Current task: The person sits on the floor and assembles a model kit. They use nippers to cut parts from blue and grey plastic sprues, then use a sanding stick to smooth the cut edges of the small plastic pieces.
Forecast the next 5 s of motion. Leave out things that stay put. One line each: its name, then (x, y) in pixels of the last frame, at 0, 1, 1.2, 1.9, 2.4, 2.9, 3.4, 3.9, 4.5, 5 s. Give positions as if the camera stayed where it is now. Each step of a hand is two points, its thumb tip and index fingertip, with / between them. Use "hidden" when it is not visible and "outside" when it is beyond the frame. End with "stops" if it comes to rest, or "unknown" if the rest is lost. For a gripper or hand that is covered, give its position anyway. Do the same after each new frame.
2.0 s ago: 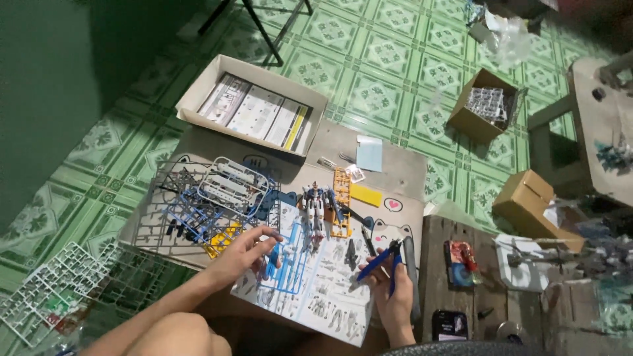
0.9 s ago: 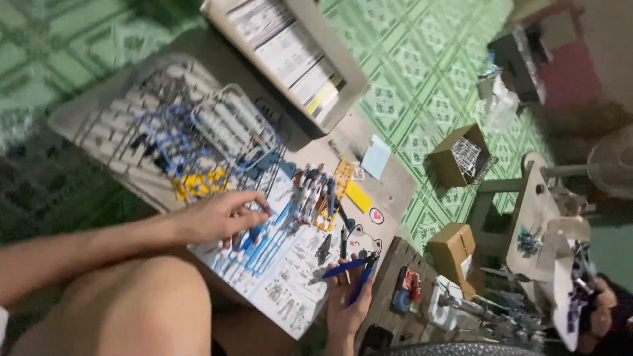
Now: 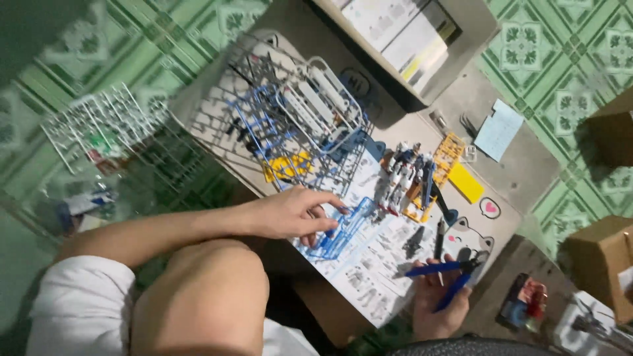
blue-handled nippers: (455, 276) (454, 267) (452, 270) (457, 265) (392, 275) stops
large dark grey sprue: (277, 124) (294, 124) (297, 124) (289, 121) (290, 127) (291, 119) (297, 93) (289, 70) (304, 118) (306, 135)
white rounded sprue: (319, 104) (319, 104) (319, 104) (319, 104) (319, 104) (353, 154) (375, 195) (343, 191) stops
left hand: (330, 228)/(341, 218) (299, 126)/(296, 114) (296, 131)/(308, 110) (243, 88)/(231, 64) (248, 78)/(257, 58) (238, 82)/(252, 59) (180, 47)/(193, 22) (140, 33)/(164, 12) (177, 60)/(204, 47) (187, 76)/(214, 64)
right hand: (468, 289)/(446, 258) (471, 282)/(449, 255) (472, 281)/(450, 256) (461, 271)/(448, 258) (362, 234)/(398, 197) (331, 182)/(362, 127) (352, 228)/(385, 163) (323, 215)/(347, 172) (341, 199)/(351, 175) (361, 195)/(362, 176)

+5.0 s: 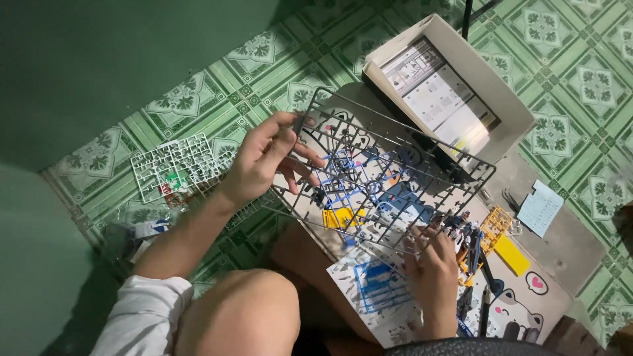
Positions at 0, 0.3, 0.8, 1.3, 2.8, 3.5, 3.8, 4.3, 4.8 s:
blue-handled nippers: (463, 326) (463, 326) (447, 315) (465, 312) outside outside outside outside outside
large dark grey sprue: (378, 188) (385, 196) (415, 257) (431, 281) (454, 344) (510, 350) (483, 291) (457, 282) (456, 249)
left hand: (291, 133)/(309, 125) (294, 151)/(314, 141) (331, 197)/(352, 183) (361, 224)/(377, 211) (382, 278)/(410, 257) (474, 282)/(475, 292) (437, 173)/(426, 190) (452, 192)/(433, 202) (420, 167)/(419, 174)
right hand: (409, 247)/(412, 228) (456, 266)/(461, 252) (439, 333)/(463, 319) (440, 337)/(474, 317) outside outside outside outside/(480, 347) outside/(470, 347)

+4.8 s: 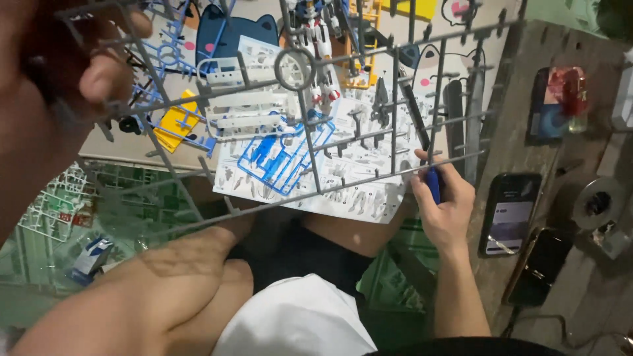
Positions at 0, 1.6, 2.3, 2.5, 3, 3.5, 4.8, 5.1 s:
blue-handled nippers: (432, 181) (430, 184) (387, 197) (370, 204) (361, 210) (361, 209) (363, 204) (373, 207)
large dark grey sprue: (295, 69) (261, 104) (389, 259) (393, 282) (403, 285) (409, 281) (408, 281) (400, 298)
left hand: outside (94, 44)/(106, 19) (299, 176)/(306, 178) (307, 186)/(316, 191) (314, 188)/(329, 190) (317, 189)/(335, 187) (318, 191)/(335, 194) (321, 200)/(330, 219)
right hand: (414, 181)/(418, 154) (411, 185)/(415, 158) (368, 203)/(378, 159) (347, 205)/(353, 148) (335, 218)/(346, 156) (338, 218)/(350, 157) (347, 217)/(349, 178) (360, 219)/(338, 167)

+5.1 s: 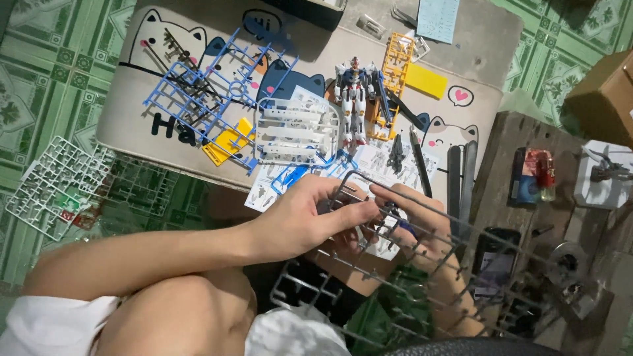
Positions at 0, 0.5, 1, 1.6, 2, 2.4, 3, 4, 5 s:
blue-handled nippers: (402, 223) (413, 235) (411, 236) (409, 238) (412, 238) (411, 237) (484, 174) (514, 177) (390, 220)
large dark grey sprue: (430, 292) (401, 302) (398, 305) (394, 309) (394, 310) (393, 312) (433, 135) (447, 134) (446, 137)
left hand: (372, 209)/(372, 227) (370, 241)/(370, 244) (366, 241)/(372, 243) (365, 242)/(372, 244) (364, 243)/(372, 246) (365, 244)/(370, 248) (332, 153)/(337, 136) (359, 207)/(369, 194) (366, 206)/(370, 197)
right hand: (391, 232)/(373, 188) (397, 246)/(376, 210) (397, 247)/(377, 212) (394, 249)/(375, 215) (401, 248)/(376, 217) (401, 247)/(377, 217) (547, 171)/(473, 154) (526, 176)/(503, 144) (370, 209)/(370, 183)

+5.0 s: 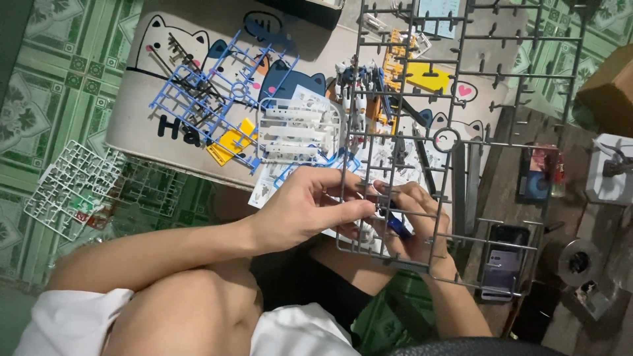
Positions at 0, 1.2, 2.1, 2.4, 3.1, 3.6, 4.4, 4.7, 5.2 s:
blue-handled nippers: (395, 222) (395, 223) (496, 186) (488, 186) (417, 147) (268, 26) (374, 185) (393, 203) (393, 203)
large dark grey sprue: (447, 138) (447, 137) (439, 127) (426, 126) (353, 102) (214, 113) stops
black sanding stick: (459, 186) (459, 186) (459, 186) (459, 186) (459, 186) (459, 186) (459, 186) (459, 186) (454, 171)
tiny grey plastic part: hidden hidden hidden hidden (213, 118) (136, 111) (208, 140) (183, 162) (169, 316)
left hand: (369, 207)/(374, 198) (368, 206)/(372, 199) (357, 201)/(364, 187) (351, 190)/(356, 181) (204, 119)/(203, 101) (119, 117)/(113, 98) (206, 150)/(198, 140) (175, 165)/(167, 155) (172, 325)/(150, 319)
right hand: (374, 211)/(374, 185) (378, 207)/(376, 182) (540, 205)/(477, 162) (475, 204)/(465, 160) (412, 163)/(398, 124) (272, 51)/(259, 31) (368, 195)/(372, 163) (423, 191)/(432, 166) (452, 186)/(462, 170)

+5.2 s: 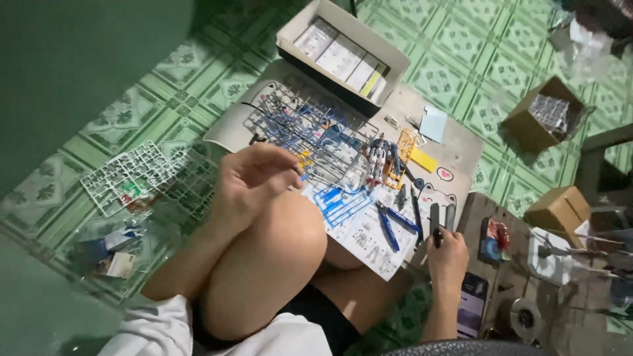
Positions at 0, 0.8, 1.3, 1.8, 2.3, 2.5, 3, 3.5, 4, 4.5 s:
black sanding stick: (435, 223) (441, 290) (473, 275) (548, 317) (561, 325) (550, 320) (534, 314) (554, 323) (567, 323) (558, 317)
tiny grey plastic part: (300, 171) (396, 279) (451, 274) (570, 300) (571, 307) (563, 297) (543, 274) (543, 272) hidden hidden
left hand: (293, 182)/(293, 166) (382, 286)/(389, 276) (429, 283)/(444, 270) (536, 296)/(567, 296) (538, 296)/(570, 302) (532, 288)/(561, 294) (519, 275)/(546, 273) (519, 270)/(546, 271) (512, 261)/(532, 260) (524, 262)/(549, 266)
right hand: (432, 239)/(439, 230) (432, 314)/(441, 278) (436, 306)/(447, 275) (497, 325)/(493, 283) (501, 326)/(495, 285) (498, 321)/(493, 273) (489, 315)/(475, 265) (496, 324)/(488, 268) (487, 317)/(491, 262) (489, 313)/(500, 262)

